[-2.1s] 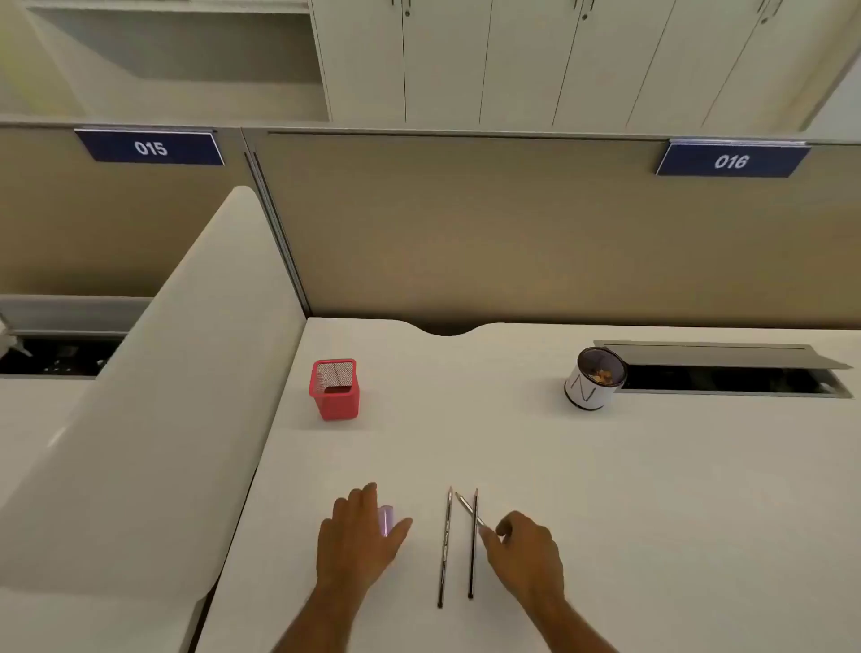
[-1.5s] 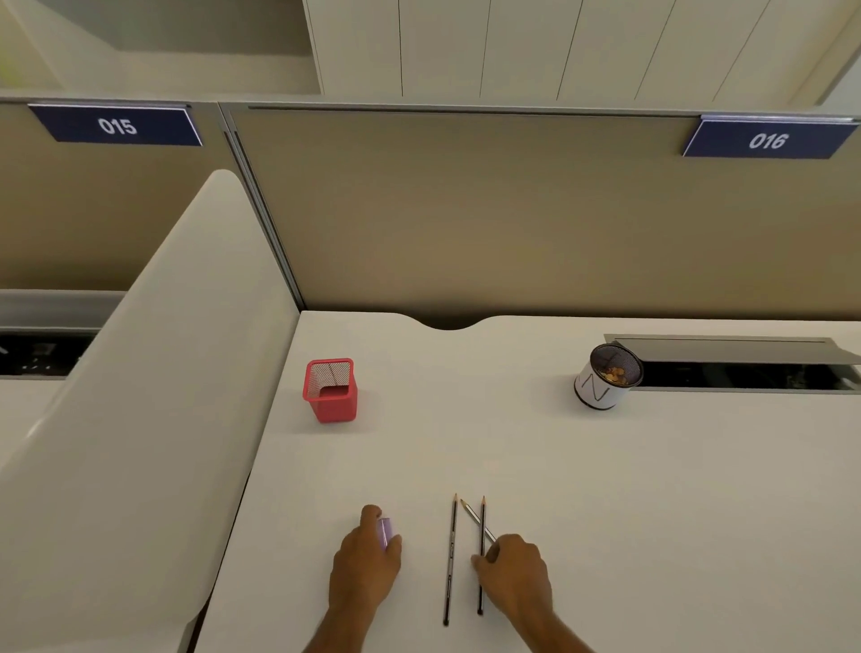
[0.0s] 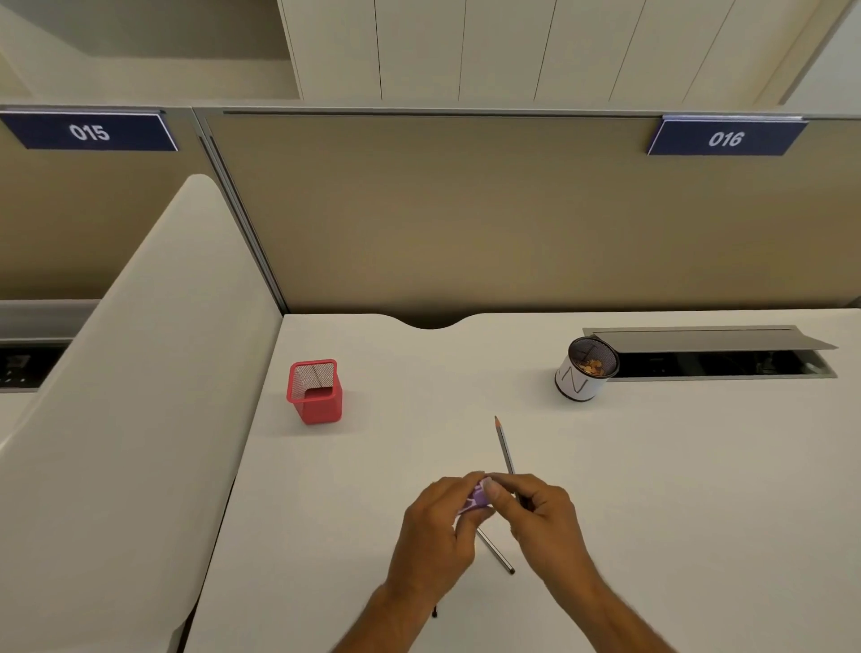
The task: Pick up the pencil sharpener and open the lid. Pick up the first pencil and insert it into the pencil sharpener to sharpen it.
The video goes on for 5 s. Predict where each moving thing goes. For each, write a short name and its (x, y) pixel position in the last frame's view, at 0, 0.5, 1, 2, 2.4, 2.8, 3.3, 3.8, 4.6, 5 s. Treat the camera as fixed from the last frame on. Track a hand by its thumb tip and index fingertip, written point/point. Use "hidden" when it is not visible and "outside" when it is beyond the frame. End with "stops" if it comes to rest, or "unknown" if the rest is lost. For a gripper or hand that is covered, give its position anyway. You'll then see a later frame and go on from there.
purple pencil sharpener: (476, 497) (477, 467) (458, 400) (461, 421) (461, 417) (465, 417) (465, 424) (469, 424) (474, 437) (469, 427)
black and silver pencil: (510, 466) (524, 439) (554, 392) (531, 422) (524, 417) (523, 424) (526, 425) (525, 421) (531, 439) (540, 437)
left hand: (495, 506)/(488, 474) (489, 481)/(483, 446) (468, 412)/(462, 381) (473, 433)/(476, 410) (474, 423)/(479, 408) (472, 429)/(480, 404) (479, 433)/(484, 415) (483, 427)/(486, 417) (490, 446)/(486, 433) (492, 441)/(482, 418)
right hand: (489, 483)/(480, 478) (522, 453)/(504, 462) (575, 411)/(568, 389) (554, 417)/(563, 435) (544, 416)/(550, 402) (530, 415)/(546, 449) (545, 427)/(562, 432) (547, 427)/(545, 412) (543, 443)/(557, 441) (523, 451)/(542, 445)

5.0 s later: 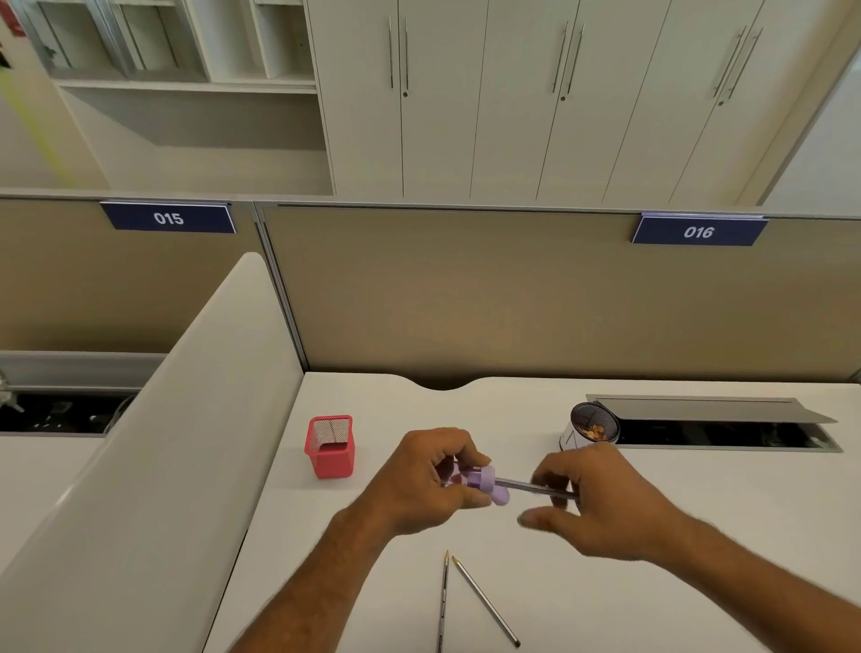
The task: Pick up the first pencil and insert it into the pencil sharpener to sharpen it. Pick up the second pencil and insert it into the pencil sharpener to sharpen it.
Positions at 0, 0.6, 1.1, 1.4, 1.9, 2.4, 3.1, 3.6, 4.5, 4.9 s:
purple pencil sharpener: (472, 477) (473, 471) (453, 457) (456, 456) (445, 474) (425, 518) (424, 521) (424, 518) (463, 456) (466, 466)
black and silver pencil: (535, 489) (517, 478) (534, 475) (529, 480) (537, 516) (515, 559) (511, 576) stops
black and silver pencil: (486, 600) (486, 600) (486, 600) (486, 600) (486, 600) (486, 600) (476, 580) (477, 583) (537, 464) (526, 466)
left hand: (493, 491)/(484, 469) (489, 474)/(485, 467) (472, 459)/(461, 446) (473, 461)/(465, 443) (462, 481)/(453, 462) (433, 527)/(424, 519) (434, 531)/(423, 519) (435, 527)/(425, 515) (472, 465)/(475, 439) (476, 469)/(485, 456)
right hand: (520, 500)/(538, 497) (521, 473)/(545, 509) (534, 470)/(543, 506) (527, 492)/(541, 495) (521, 514)/(528, 514) (514, 576)/(522, 581) (465, 600)/(491, 592) (478, 593)/(488, 597) (558, 473)/(550, 467) (553, 472)/(547, 461)

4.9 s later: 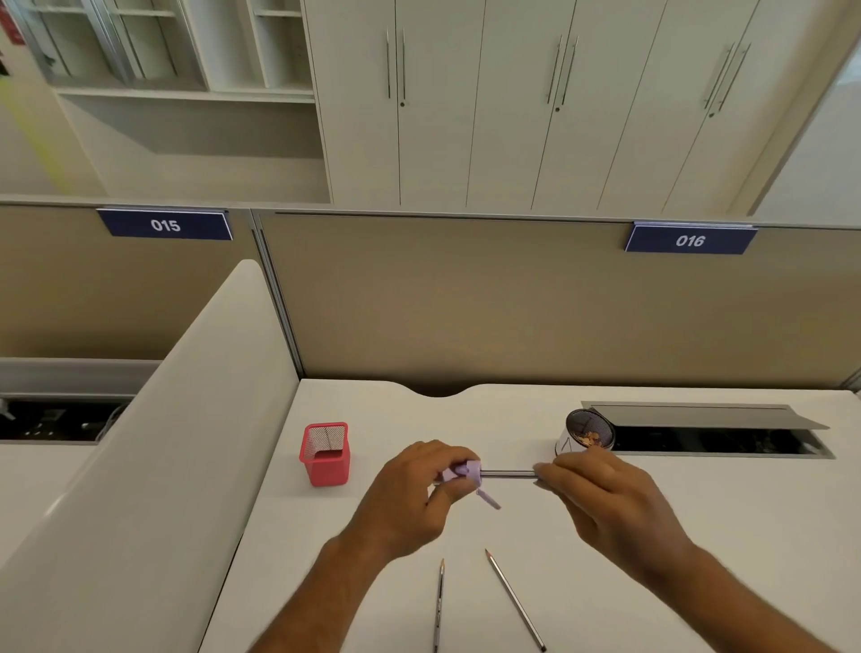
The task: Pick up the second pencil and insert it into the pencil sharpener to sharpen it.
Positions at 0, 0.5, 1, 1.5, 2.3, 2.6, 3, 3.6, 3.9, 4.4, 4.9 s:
purple pencil sharpener: (461, 473) (463, 464) (463, 463) (466, 464) (474, 472) (472, 467) (481, 476) (477, 461) (455, 436) (453, 441) (430, 461)
black and silver pencil: (521, 473) (518, 465) (513, 467) (527, 470) (511, 468) (511, 469) (517, 471) (513, 470) (528, 469) (530, 498) (514, 541)
left hand: (471, 476)/(480, 463) (473, 462)/(484, 457) (472, 459)/(485, 452) (476, 462)/(487, 451) (479, 463)/(488, 461) (481, 472)/(491, 445) (482, 463)/(490, 459) (484, 461)/(491, 443) (467, 446)/(470, 411) (468, 449)/(466, 424) (446, 471)/(437, 448)
right hand: (548, 478)/(542, 468) (539, 459)/(553, 473) (530, 468)/(542, 464) (520, 483)/(532, 474) (528, 467)/(536, 465) (526, 464)/(540, 478) (528, 471)/(542, 474) (524, 469)/(539, 502) (528, 467)/(526, 500) (514, 500)/(527, 495) (502, 543)/(510, 544)

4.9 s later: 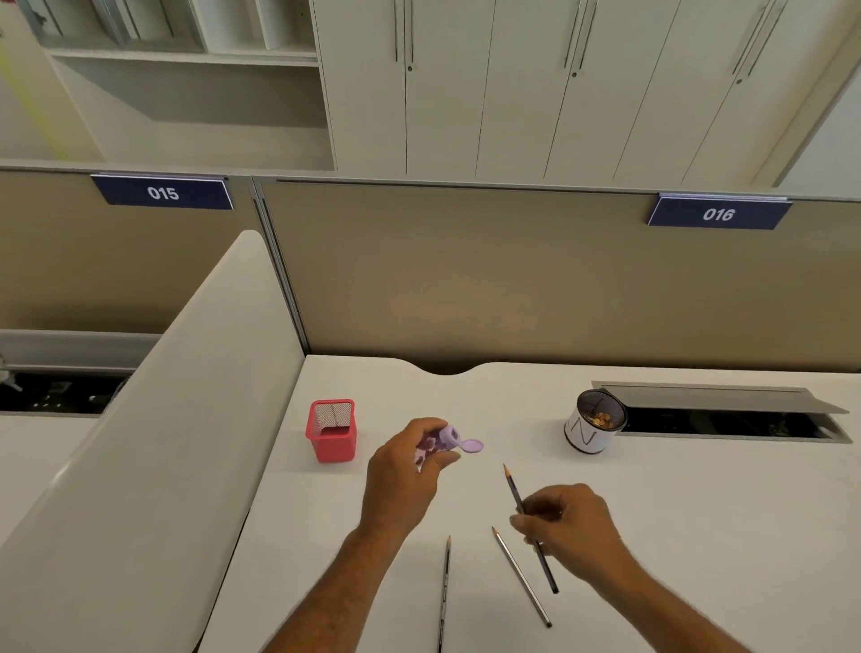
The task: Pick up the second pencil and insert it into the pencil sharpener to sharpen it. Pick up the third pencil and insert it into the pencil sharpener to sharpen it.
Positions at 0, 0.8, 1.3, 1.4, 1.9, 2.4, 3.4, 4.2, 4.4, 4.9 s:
purple pencil sharpener: (440, 442) (419, 505) (423, 501) (423, 500) (427, 493) (446, 457) (478, 437) (478, 437) (491, 442) (491, 447)
black and silver pencil: (530, 528) (497, 569) (505, 583) stops
black and silver pencil: (444, 598) (444, 598) (440, 581) (441, 583) (465, 551) (534, 470) (561, 447) (553, 445) (557, 454) (562, 447)
left hand: (456, 453)/(448, 429) (433, 514)/(421, 504) (435, 509)/(427, 497) (436, 509)/(428, 497) (438, 502)/(432, 487) (449, 465)/(457, 449) (487, 440)/(498, 419) (486, 440)/(499, 414) (491, 443)/(507, 417) (496, 447)/(506, 432)
right hand: (513, 525)/(521, 526) (489, 579)/(502, 574) (429, 592)/(457, 594) (430, 602)/(457, 597) (470, 573)/(474, 585) (545, 487)/(539, 478) (571, 444)/(588, 462) (561, 444)/(576, 462) (557, 441)/(586, 481) (572, 437)/(584, 433)

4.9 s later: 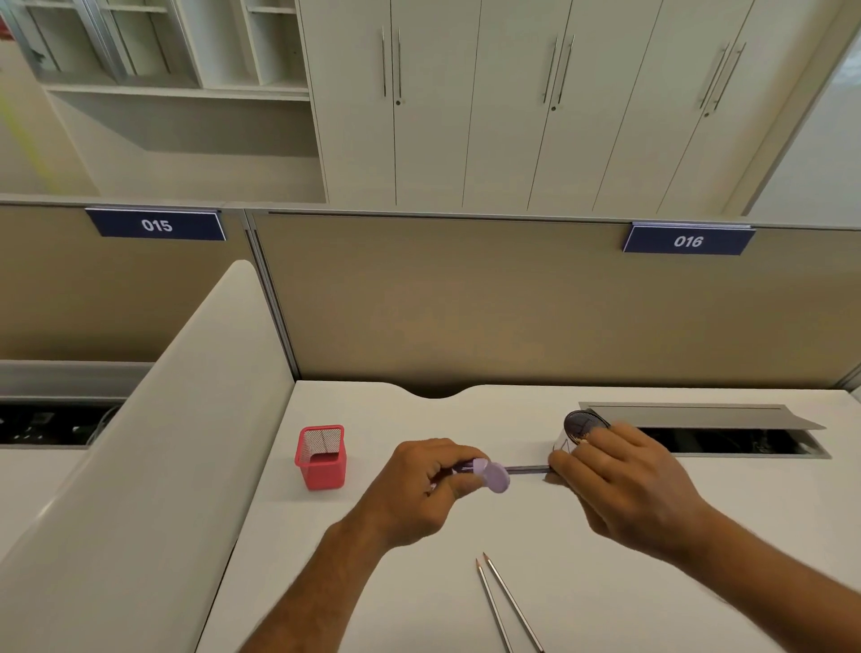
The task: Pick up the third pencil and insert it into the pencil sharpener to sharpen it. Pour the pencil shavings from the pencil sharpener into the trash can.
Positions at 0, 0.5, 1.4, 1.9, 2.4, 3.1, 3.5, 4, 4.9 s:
purple pencil sharpener: (476, 470) (471, 468) (469, 469) (471, 463) (446, 434) (440, 436) (436, 482) (430, 510) (445, 521)
black and silver pencil: (535, 469) (537, 468) (534, 471) (532, 471) (534, 471) (519, 503) (486, 588) (475, 630) (477, 623)
left hand: (480, 470)/(491, 455) (481, 471)/(491, 448) (481, 475)/(491, 444) (475, 462)/(487, 438) (461, 437)/(461, 420) (456, 448)/(451, 422) (447, 490)/(447, 474) (440, 517)/(436, 503) (452, 524)/(451, 509)
right hand: (554, 458)/(566, 454) (545, 474)/(552, 462) (539, 484)/(547, 466) (536, 470)/(549, 491) (543, 468)/(535, 491) (503, 500)/(519, 500) (465, 577)/(476, 583) (460, 619)/(473, 614) (461, 519)/(456, 514)

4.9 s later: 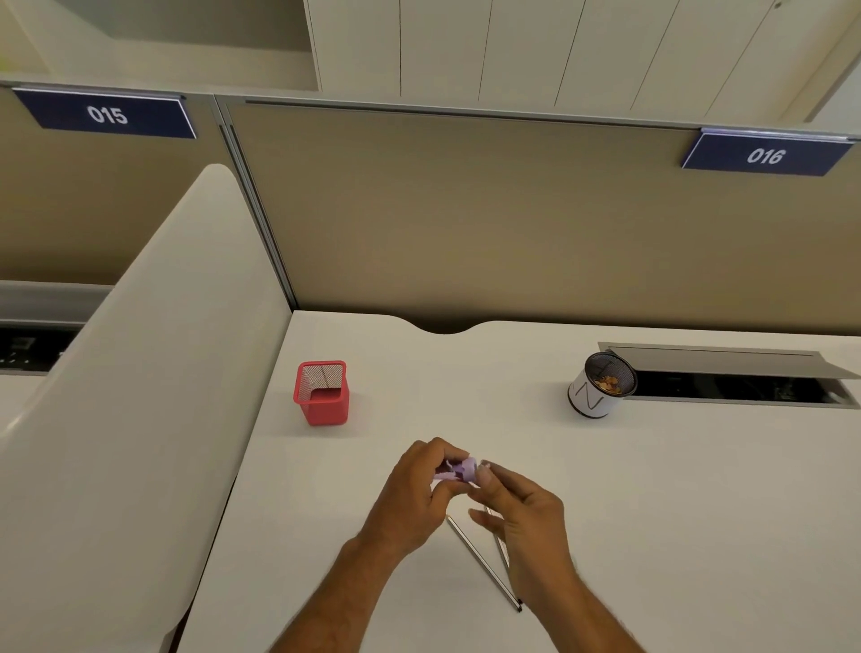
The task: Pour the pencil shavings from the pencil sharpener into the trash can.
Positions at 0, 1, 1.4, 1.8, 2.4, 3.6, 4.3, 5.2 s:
purple pencil sharpener: (457, 471) (550, 412) (608, 369) (620, 360) (623, 362) (622, 364) (621, 358) (617, 357)
left hand: (465, 473)/(464, 457) (561, 416)/(555, 388) (616, 372)/(617, 360) (622, 356)/(629, 348) (627, 360)/(633, 349) (614, 364)/(623, 340) (616, 356)/(612, 339) (609, 361)/(606, 342)
right hand: (477, 473)/(471, 465) (568, 409)/(561, 396) (621, 361)/(609, 360) (626, 350)/(615, 350) (631, 353)/(624, 352) (630, 362)/(645, 340) (644, 367)/(638, 358) (640, 367)/(646, 353)

